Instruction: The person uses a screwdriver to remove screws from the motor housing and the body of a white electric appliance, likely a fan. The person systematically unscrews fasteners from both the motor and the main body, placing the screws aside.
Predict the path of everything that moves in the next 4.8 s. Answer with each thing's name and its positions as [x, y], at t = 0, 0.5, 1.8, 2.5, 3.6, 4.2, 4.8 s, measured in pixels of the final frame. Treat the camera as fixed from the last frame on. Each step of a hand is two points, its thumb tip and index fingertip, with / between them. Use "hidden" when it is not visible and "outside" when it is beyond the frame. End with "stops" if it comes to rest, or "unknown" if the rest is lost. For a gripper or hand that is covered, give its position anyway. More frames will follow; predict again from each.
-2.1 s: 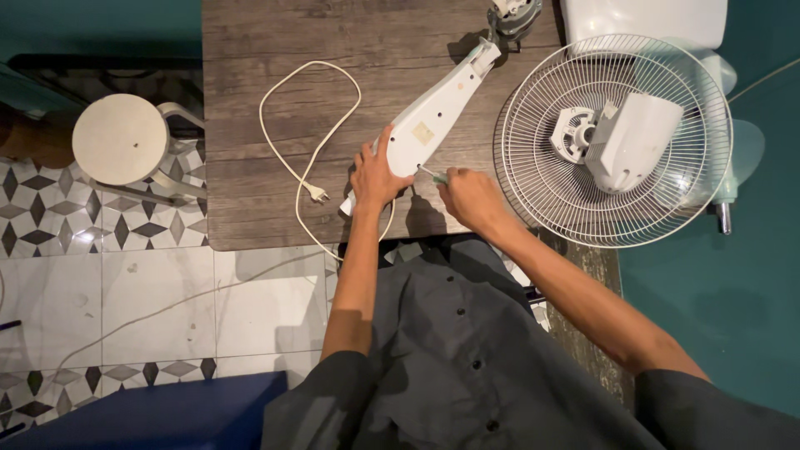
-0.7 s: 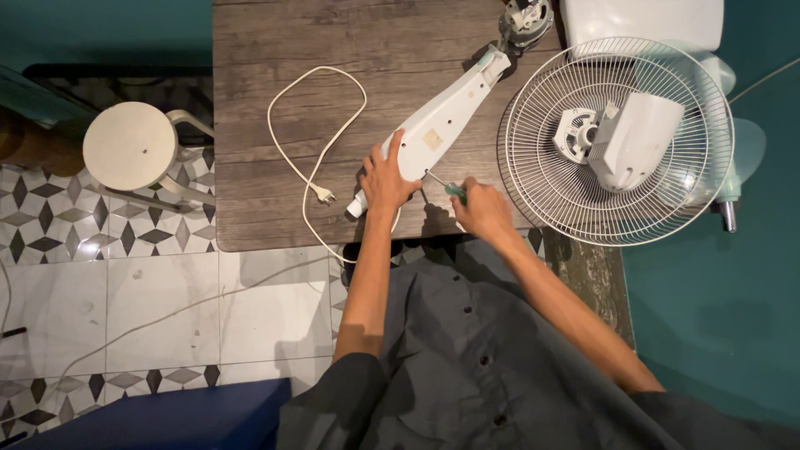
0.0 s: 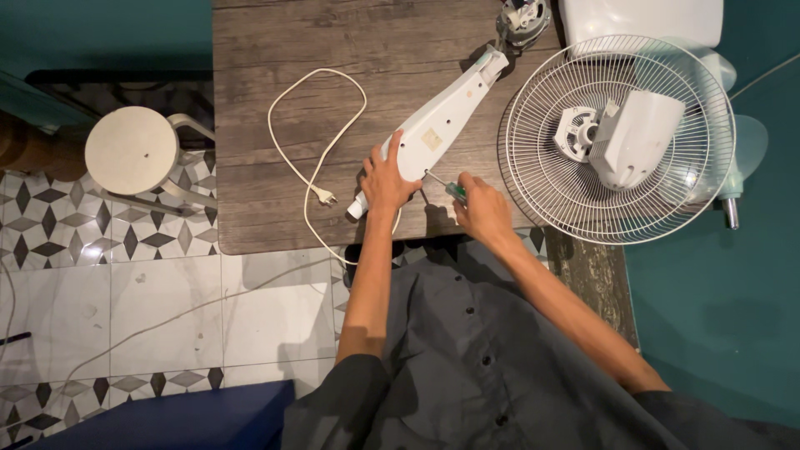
green-handled screwdriver: [452, 189] [449, 189] [487, 137] [485, 132] [455, 143] [437, 147] [421, 149]
right hand: [457, 204]/[463, 187] [451, 203]/[456, 188] [497, 152]/[503, 133] [491, 144]/[495, 127] [464, 154]/[471, 143] [442, 154]/[451, 144] [423, 162]/[431, 149]

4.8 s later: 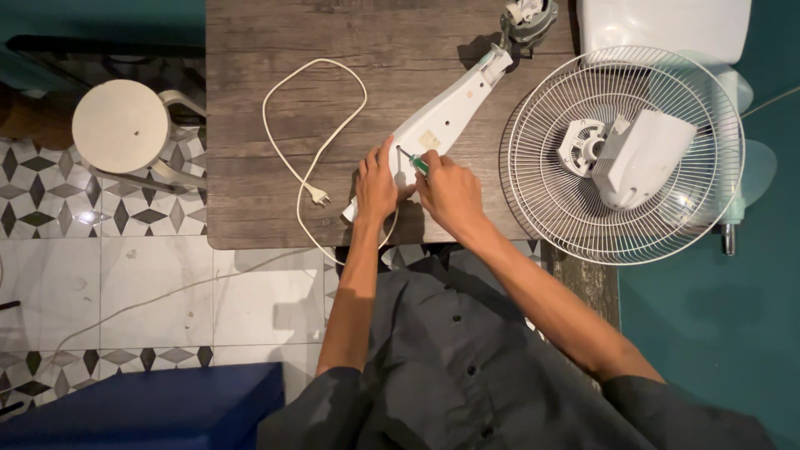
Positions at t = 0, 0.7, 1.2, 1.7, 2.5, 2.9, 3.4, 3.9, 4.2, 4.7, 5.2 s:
green-handled screwdriver: [419, 164] [412, 160] [417, 164] [404, 148] hidden hidden hidden hidden hidden [354, 104] [364, 125]
left hand: [413, 188]/[388, 135] [412, 192]/[386, 137] [413, 193]/[388, 139] [414, 193]/[385, 138] [413, 182]/[381, 139] [413, 180]/[379, 137] [412, 179]/[380, 138] [419, 184]/[381, 138] [420, 162]/[397, 131] [394, 143]/[391, 142] [399, 145]/[394, 146]
right hand: [420, 177]/[429, 164] [407, 174]/[424, 171] [426, 178]/[438, 171] [406, 168]/[421, 147] [367, 114]/[369, 115] [370, 108]/[368, 106] [389, 124]/[383, 111] [363, 108]/[364, 109] [349, 110]/[342, 102] [352, 114]/[348, 95] [429, 115]/[461, 81]

